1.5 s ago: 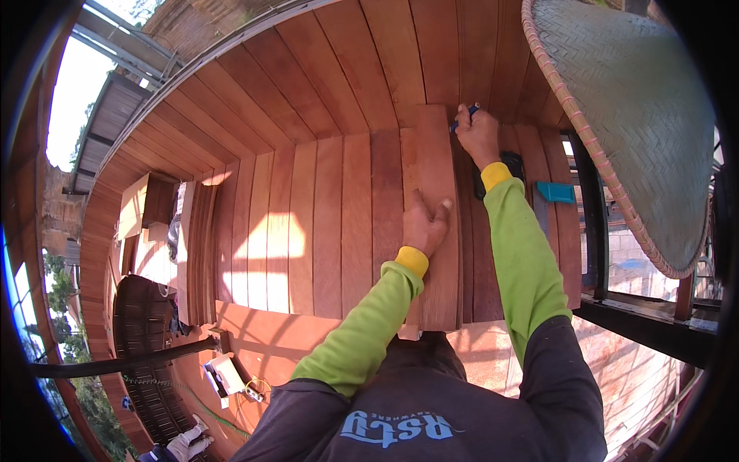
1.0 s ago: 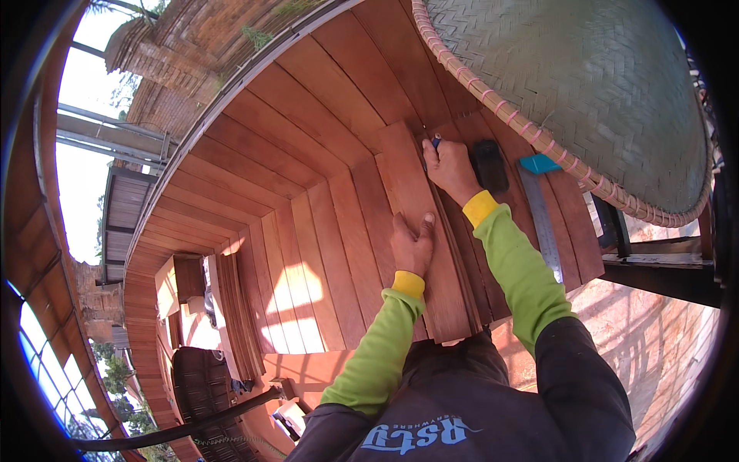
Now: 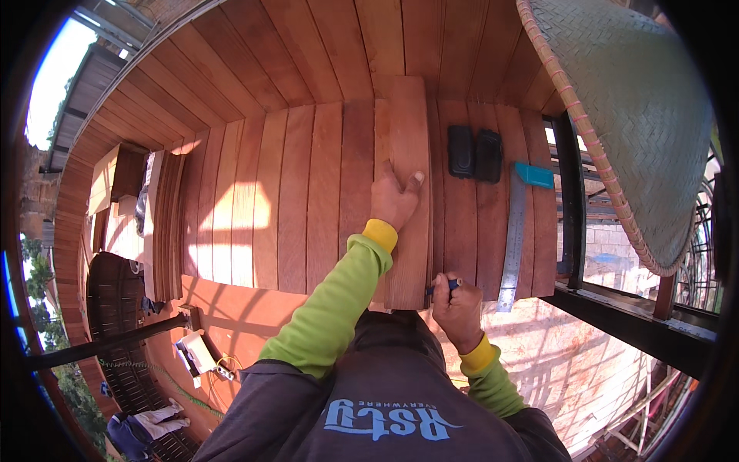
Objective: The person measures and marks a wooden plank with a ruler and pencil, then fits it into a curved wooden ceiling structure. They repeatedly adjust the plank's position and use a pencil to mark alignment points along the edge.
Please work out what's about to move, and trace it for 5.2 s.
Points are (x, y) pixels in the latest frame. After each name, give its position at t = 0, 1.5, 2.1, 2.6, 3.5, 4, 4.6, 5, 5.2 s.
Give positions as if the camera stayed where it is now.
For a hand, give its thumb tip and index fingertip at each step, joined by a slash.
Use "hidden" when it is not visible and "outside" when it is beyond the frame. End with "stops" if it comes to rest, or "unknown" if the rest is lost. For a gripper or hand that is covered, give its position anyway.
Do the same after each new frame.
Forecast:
light reddish wooden plank: (409, 185) (402, 199) (401, 192) (402, 191) (381, 187) (289, 198) (284, 212) stops
blue marking pen: (446, 286) (432, 323) (439, 318) (443, 259) (474, 342) (483, 338) (451, 350) (435, 355) (424, 356)
left hand: (419, 173)/(394, 171) (415, 169)/(389, 164) (414, 164)/(382, 155) (416, 165)/(389, 163) (403, 176)/(367, 165) (301, 201)/(270, 186) (432, 290)/(394, 241) (400, 284)/(373, 237) (376, 281)/(360, 242)
right hand: (438, 274)/(439, 282) (425, 316)/(429, 319) (431, 317)/(435, 308) (431, 263)/(436, 261) (475, 338)/(468, 338) (478, 333)/(473, 320) (447, 344)/(445, 328) (429, 351)/(430, 336) (421, 349)/(419, 336)

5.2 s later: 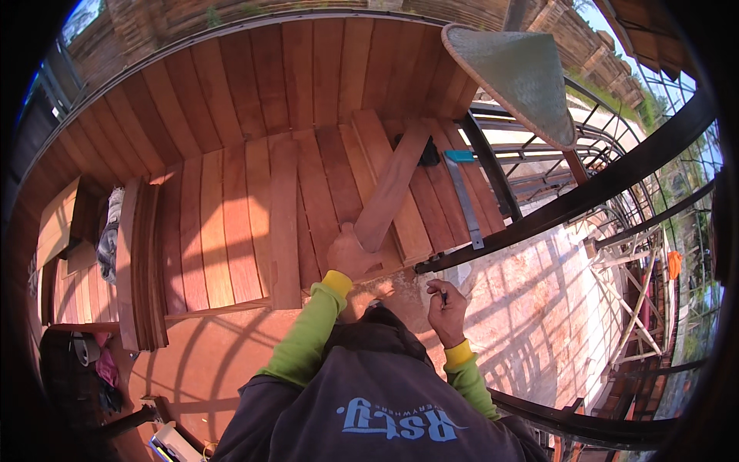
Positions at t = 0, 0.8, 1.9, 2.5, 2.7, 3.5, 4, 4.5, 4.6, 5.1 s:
darker brown wooden plank: (393, 188) (369, 211) (392, 189) (386, 184) stops
blue marking pen: (443, 297) (436, 187) (451, 260) (442, 250) (443, 251) (440, 257) (440, 256) (436, 256) stops
left hand: (377, 256)/(353, 231) (291, 245)/(286, 215) (370, 168)/(370, 168) (372, 179)/(373, 179) (388, 207)/(389, 208) (391, 209)/(390, 217) (387, 200)/(377, 207) (358, 207)/(350, 211) (329, 214)/(322, 214) (297, 240)/(263, 232)
right hand: (439, 294)/(433, 282) (446, 201)/(435, 177) (440, 259)/(449, 264) (426, 253)/(419, 246) (428, 253)/(420, 246) (425, 255)/(423, 250) (421, 258)/(428, 250) stops

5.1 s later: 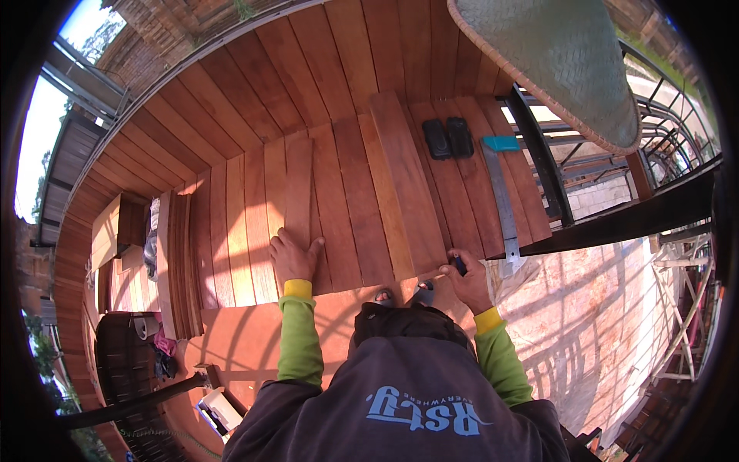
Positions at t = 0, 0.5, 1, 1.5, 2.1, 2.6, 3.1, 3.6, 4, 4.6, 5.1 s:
light reddish wooden plank: (298, 217) (299, 217) (353, 209) (397, 181) (413, 178) (408, 176) (423, 173) (421, 180) stops
blue marking pen: (458, 264) (460, 264) (450, 286) (450, 278) (451, 268) (443, 263) (445, 264) (443, 268) (455, 268) stops
left hand: (318, 241)/(284, 234) (311, 230)/(284, 227) (368, 215)/(341, 201) (395, 179)/(370, 167) (392, 174)/(371, 161) (387, 174)/(367, 161) (427, 256)/(412, 208) (421, 271)/(409, 224) stops
right hand: (441, 267)/(449, 254) (442, 264)/(451, 253) (436, 278)/(436, 278) (438, 276)/(438, 281) (439, 263)/(438, 272) (432, 261)/(428, 272) (435, 262)/(431, 275) (430, 264)/(433, 277) (444, 262)/(440, 268) (443, 262)/(437, 255) (442, 263)/(435, 257)

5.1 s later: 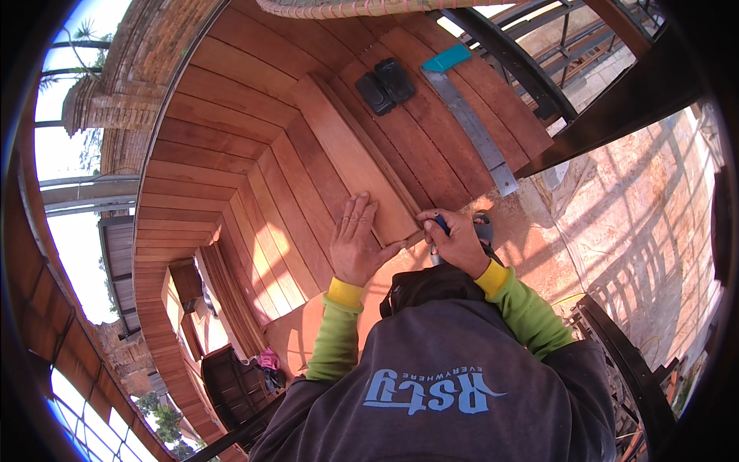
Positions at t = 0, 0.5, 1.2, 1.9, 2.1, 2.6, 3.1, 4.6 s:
left hand: (403, 242)/(375, 204) (403, 243)/(376, 205) (406, 242)/(378, 203) (406, 242)/(379, 204) (406, 241)/(379, 205) (408, 243)/(380, 205) (409, 243)/(379, 204) (391, 218)/(373, 190)

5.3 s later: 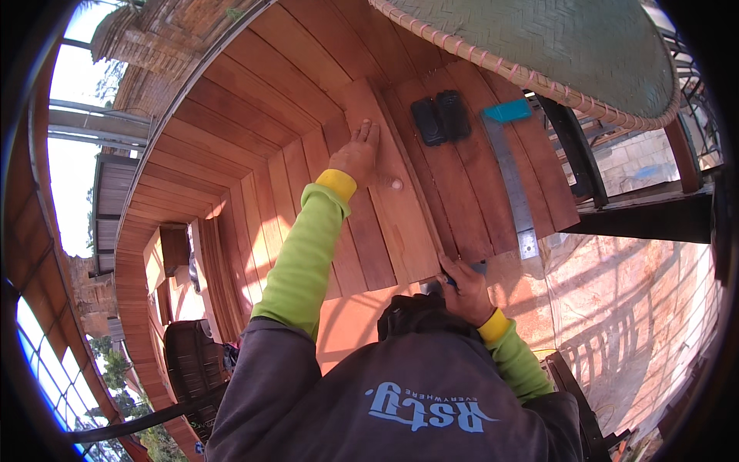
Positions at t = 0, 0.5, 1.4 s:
blue marking pen: (450, 280) (456, 286) (479, 236)
right hand: (444, 277)/(442, 255) (451, 277)/(446, 257) (470, 226)/(460, 216)

